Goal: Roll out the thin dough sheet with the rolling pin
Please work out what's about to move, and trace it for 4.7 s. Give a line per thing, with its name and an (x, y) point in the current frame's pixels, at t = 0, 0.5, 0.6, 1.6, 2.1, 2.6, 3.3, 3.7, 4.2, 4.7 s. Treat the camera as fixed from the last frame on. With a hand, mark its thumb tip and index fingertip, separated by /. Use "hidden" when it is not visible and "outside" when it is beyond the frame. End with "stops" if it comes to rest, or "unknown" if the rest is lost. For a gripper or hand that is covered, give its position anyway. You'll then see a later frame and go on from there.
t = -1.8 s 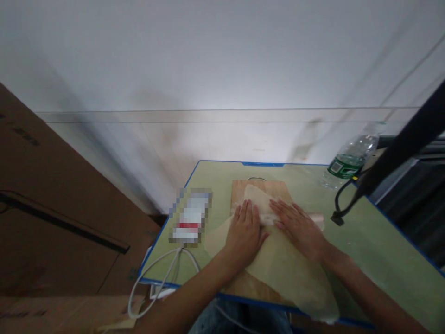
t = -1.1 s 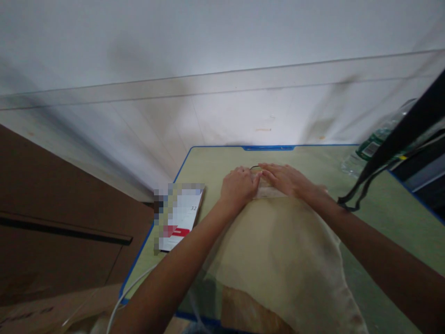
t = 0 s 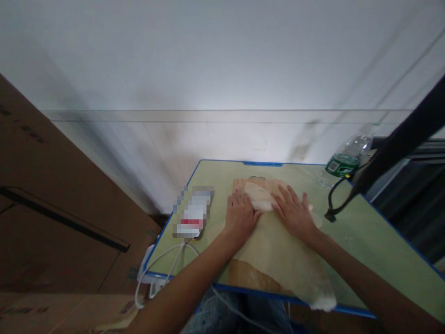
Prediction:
wooden rolling pin: (268, 205) (263, 192) (263, 192) (261, 182) (259, 191) (262, 205) (249, 228) (253, 235) (275, 250) (288, 256)
thin dough sheet: (273, 243) (271, 242) (269, 238) (266, 231) (263, 237) (267, 239) (276, 244) (277, 243) (269, 231) (273, 232)
left hand: (260, 211)/(244, 192) (255, 184)/(246, 179) (254, 180)/(245, 177) (248, 156)/(244, 163) unknown
right hand: (275, 204)/(271, 194) (264, 184)/(264, 175) (262, 182)/(262, 174) (263, 162)/(265, 164) (262, 178)/(263, 171) (271, 208)/(267, 202) (252, 232)/(239, 210) (247, 205)/(246, 190) (281, 220)/(270, 209) (299, 238)/(289, 217)

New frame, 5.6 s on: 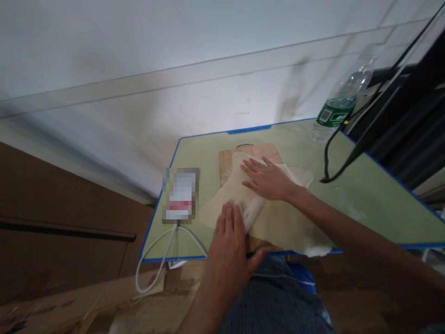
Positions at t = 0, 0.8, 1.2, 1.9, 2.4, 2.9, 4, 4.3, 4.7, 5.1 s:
wooden rolling pin: (252, 212) (282, 231) (265, 199) (269, 238) (263, 222) (262, 221) (272, 231) (269, 241) (270, 250) (263, 235)
thin dough sheet: (264, 208) (263, 201) (265, 210) (262, 202) (262, 195) (260, 193) (264, 199) (262, 201) (261, 202) (259, 200)
left hand: (263, 246)/(240, 205) (286, 274)/(261, 230) (251, 182)/(245, 176) (254, 248)/(240, 215) (246, 220)/(236, 199) (244, 220)/(240, 201) (239, 228)/(237, 210) (237, 245)/(238, 225) (236, 257)/(237, 230) (245, 261)/(242, 231)
right hand: (242, 182)/(240, 167) (305, 228)/(298, 204) (286, 184)/(283, 172) (293, 262)/(295, 230) (282, 226)/(282, 200) (282, 223)/(277, 204) (347, 269)/(335, 260) (315, 250)/(306, 231) (315, 262)/(301, 243) (298, 241)/(293, 219)

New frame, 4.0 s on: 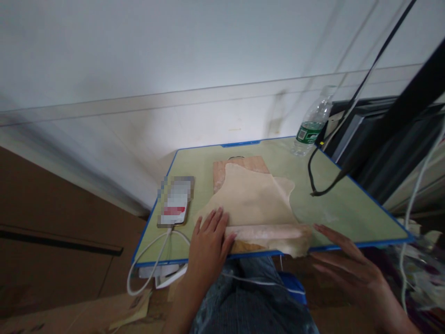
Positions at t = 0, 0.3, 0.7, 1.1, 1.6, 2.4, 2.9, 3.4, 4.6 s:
wooden rolling pin: (259, 233) (256, 242) (256, 249) (250, 236) (249, 210) (247, 198) (245, 191) (245, 185) (250, 197)
thin dough sheet: (252, 204) (250, 206) (248, 206) (247, 204) (252, 215) (251, 216) (253, 219) stops
left hand: (229, 231)/(229, 215) (228, 247)/(229, 228) (226, 258)/(228, 231) (234, 261)/(231, 232) (236, 208)/(229, 192) (233, 182)/(227, 180) (241, 176)/(235, 175) (238, 163)/(235, 167) (241, 205)/(236, 188)
right hand: (320, 262)/(311, 256) (294, 247)/(286, 230) (293, 256)/(282, 242) (280, 240)/(277, 221) (264, 197)/(262, 185) (258, 190)/(254, 183) (248, 185)/(242, 179) (245, 168)/(241, 164) (258, 201)/(253, 186)

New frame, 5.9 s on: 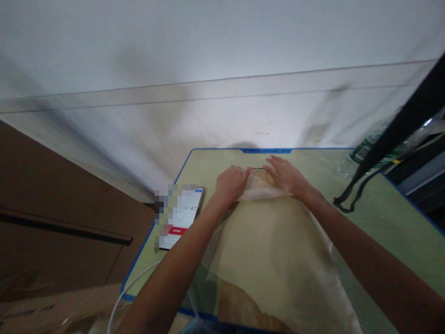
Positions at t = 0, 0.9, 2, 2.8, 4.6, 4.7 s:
wooden rolling pin: (264, 194) (276, 225) (258, 187) (262, 192) (287, 191) (290, 195)
thin dough sheet: (275, 252) (283, 261) (271, 249) (273, 256) (280, 250) (281, 248)
left hand: (250, 172)/(244, 174) (267, 249)/(261, 217) (245, 167)/(239, 172) (247, 176)/(239, 180) unknown
right hand: (266, 168)/(261, 165) (292, 230)/(289, 205) (263, 167)/(264, 166) (271, 177)/(270, 176) (292, 184)/(295, 175) (292, 190)/(292, 178)

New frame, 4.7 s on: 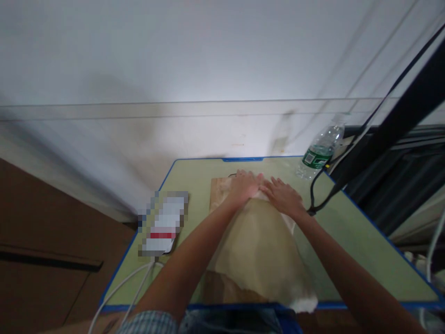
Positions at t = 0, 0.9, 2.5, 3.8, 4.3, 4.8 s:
wooden rolling pin: (263, 196) (244, 236) (225, 218) (216, 220) (213, 220) (229, 226)
thin dough sheet: (259, 243) (254, 253) (256, 249) (247, 242) (249, 245) (256, 252)
right hand: (264, 191)/(264, 181) (245, 231)/(234, 213) (222, 194)/(223, 193) (192, 204)/(188, 192) (185, 200)/(183, 189) unknown

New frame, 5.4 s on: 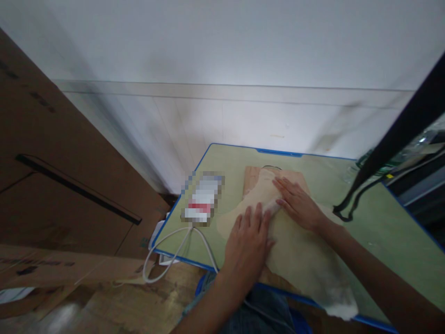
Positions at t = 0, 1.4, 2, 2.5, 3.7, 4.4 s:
wooden rolling pin: (271, 210) (250, 196) (269, 214) (266, 207) stops
thin dough sheet: (288, 238) (285, 238) (279, 234) (272, 218) (279, 239) (277, 233)
left hand: (270, 239)/(269, 210) (253, 209)/(245, 196) (264, 234)/(256, 205) (262, 221)/(251, 196) (261, 231)/(255, 202) (265, 214)/(253, 193)
right hand: (277, 199)/(271, 183) (246, 175)/(241, 168) (284, 208)/(280, 197) (274, 192)/(267, 179) (278, 198)/(272, 183) (280, 196)/(275, 187)

